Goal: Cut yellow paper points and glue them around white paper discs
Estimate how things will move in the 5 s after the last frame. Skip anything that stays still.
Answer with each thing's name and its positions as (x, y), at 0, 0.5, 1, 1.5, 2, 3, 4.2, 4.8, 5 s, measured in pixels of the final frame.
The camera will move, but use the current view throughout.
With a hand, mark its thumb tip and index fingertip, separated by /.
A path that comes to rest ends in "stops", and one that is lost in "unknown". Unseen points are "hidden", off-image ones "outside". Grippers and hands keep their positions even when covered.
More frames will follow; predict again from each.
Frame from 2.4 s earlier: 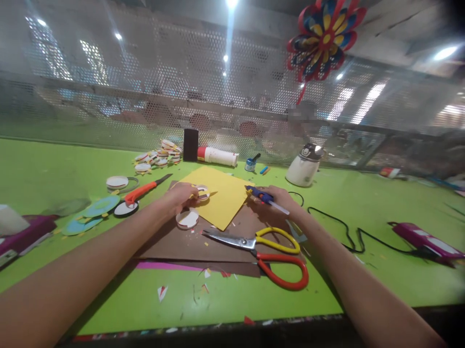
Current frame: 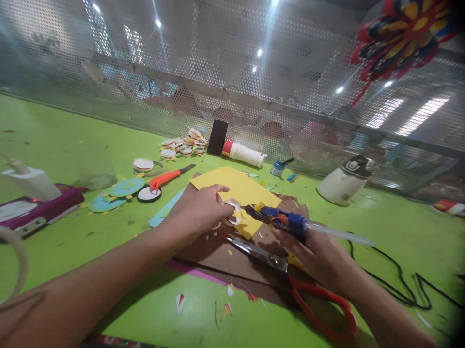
blue hot glue gun: (283, 218) (283, 219) (282, 219) (283, 219) (302, 206) hidden (318, 230) stops
white and brown paper disc with yellow strip and points: (235, 213) (234, 213) (234, 213) (234, 213) (233, 213) (238, 210) (237, 216) (247, 220) (248, 220)
left hand: (230, 212)/(230, 191) (233, 214)/(232, 193) (231, 214)/(231, 193) (231, 216)/(230, 191) (230, 213)/(229, 191) (233, 215)/(236, 193) (245, 223)/(244, 197) (243, 225)/(247, 203) (245, 225)/(249, 205)
right hand: (276, 229)/(286, 247) (274, 230)/(283, 246) (274, 229)/(290, 252) (276, 230)/(289, 251) (290, 210)/(291, 215) (276, 214)/(270, 217) (247, 218)/(246, 224) (262, 209)/(262, 209) (262, 208)/(264, 209)

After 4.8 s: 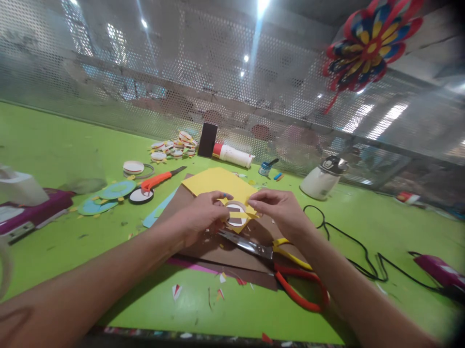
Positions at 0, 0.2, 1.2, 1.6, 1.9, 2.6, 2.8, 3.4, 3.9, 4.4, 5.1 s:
white and brown paper disc with yellow strip and points: (235, 215) (236, 215) (235, 218) (236, 219) (237, 219) (237, 220) (237, 220) (237, 224) stops
left hand: (232, 219)/(236, 199) (233, 219)/(237, 201) (232, 219)/(234, 200) (232, 220)/(234, 198) (233, 220)/(233, 198) (233, 221)/(233, 198) (234, 220)/(233, 199) (234, 224)/(234, 201) (234, 226)/(233, 203) (233, 227)/(234, 202) (235, 230)/(234, 203)
right hand: (248, 203)/(249, 204) (248, 203)/(250, 204) (245, 209)/(246, 212) (247, 210)/(245, 212) (247, 210)/(245, 213) (246, 211)/(245, 215) (246, 212)/(245, 215) (244, 211)/(245, 216) (248, 214)/(248, 221) stops

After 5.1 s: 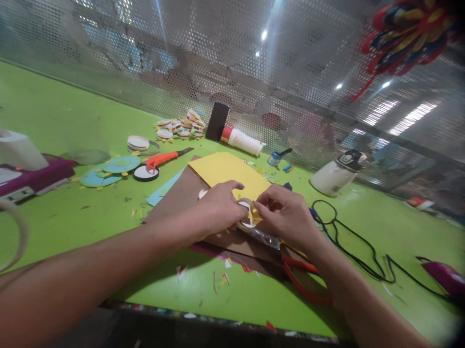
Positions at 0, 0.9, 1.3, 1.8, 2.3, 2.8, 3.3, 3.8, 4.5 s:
white and brown paper disc with yellow strip and points: (247, 214) (247, 214) (247, 215) (248, 215) (248, 215) (249, 212) (250, 211) (249, 203) (249, 195)
left hand: (245, 217)/(244, 190) (242, 216)/(242, 189) (242, 216)/(241, 188) (245, 217)/(244, 190) (247, 215)/(245, 190) (244, 214)/(249, 188) (244, 213)/(249, 187) (246, 204)/(249, 181) (247, 198)/(248, 174)
right hand: (258, 204)/(260, 211) (257, 204)/(259, 211) (264, 198)/(267, 209) (253, 208)/(260, 214) (258, 208)/(257, 214) (260, 205)/(263, 212) (269, 196)/(265, 186) (270, 200)/(255, 195) (286, 188)/(261, 182)

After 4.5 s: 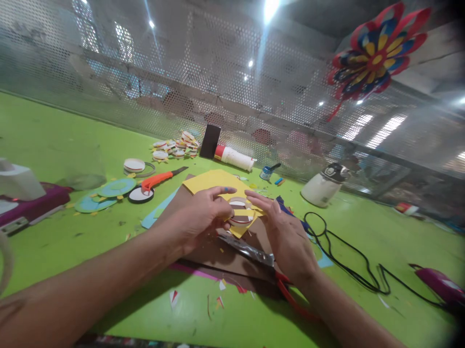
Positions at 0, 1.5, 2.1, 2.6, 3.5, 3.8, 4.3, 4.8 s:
white and brown paper disc with yellow strip and points: (239, 213) (244, 223) (243, 228) (241, 231) stops
left hand: (237, 216)/(238, 192) (239, 224)/(242, 200) (241, 228)/(242, 203) (240, 230)/(242, 209) (235, 234)/(237, 208) stops
right hand: (271, 205)/(249, 201) (249, 214)/(247, 200) (249, 218)/(243, 213) (250, 224)/(237, 215) (252, 225)/(243, 217) (247, 231)/(238, 217) (248, 232)/(237, 219) (251, 231)/(241, 215)

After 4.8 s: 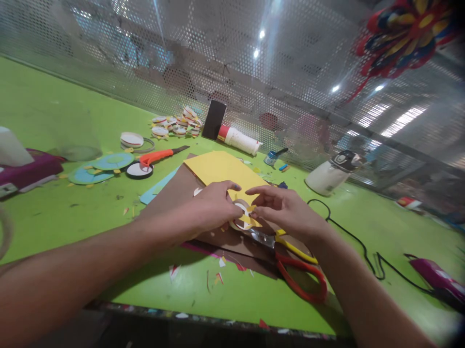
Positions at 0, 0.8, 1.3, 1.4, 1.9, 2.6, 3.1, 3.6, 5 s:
white and brown paper disc with yellow strip and points: (243, 215) (241, 215) (240, 216) (240, 214) (239, 206) (243, 205) (249, 203) (247, 200) (245, 201)
left hand: (239, 216)/(239, 190) (238, 216)/(239, 190) (238, 216)/(239, 191) (237, 214)/(239, 189) (236, 207)/(242, 183) (240, 207)/(245, 180) (249, 205)/(250, 168) (246, 202)/(248, 169) (235, 174)/(234, 177)
right hand: (254, 213)/(244, 197) (248, 212)/(240, 198) (246, 211)/(239, 200) (249, 208)/(242, 198) (267, 187)/(263, 197) (255, 194)/(248, 187) (266, 194)/(253, 185) (272, 178)/(255, 182) (260, 195)/(256, 190)

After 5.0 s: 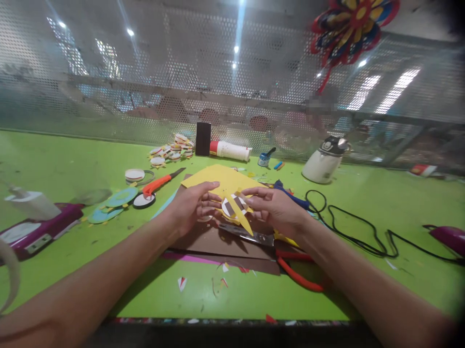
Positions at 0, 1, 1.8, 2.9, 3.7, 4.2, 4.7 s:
white and brown paper disc with yellow strip and points: (235, 208) (239, 207) (229, 203) (228, 201) (231, 204) (239, 211) (238, 210)
left hand: (221, 186)/(223, 189) (233, 206)/(236, 213) (221, 203)/(225, 206) (220, 202)/(223, 206) (226, 206)/(226, 211) (233, 213)/(232, 220) (230, 212)/(232, 217)
right hand: (243, 200)/(242, 196) (244, 196)/(243, 195) (237, 224)/(228, 200) (240, 234)/(223, 207) (245, 209)/(241, 212) (238, 219)/(241, 225) (236, 224)/(236, 227)

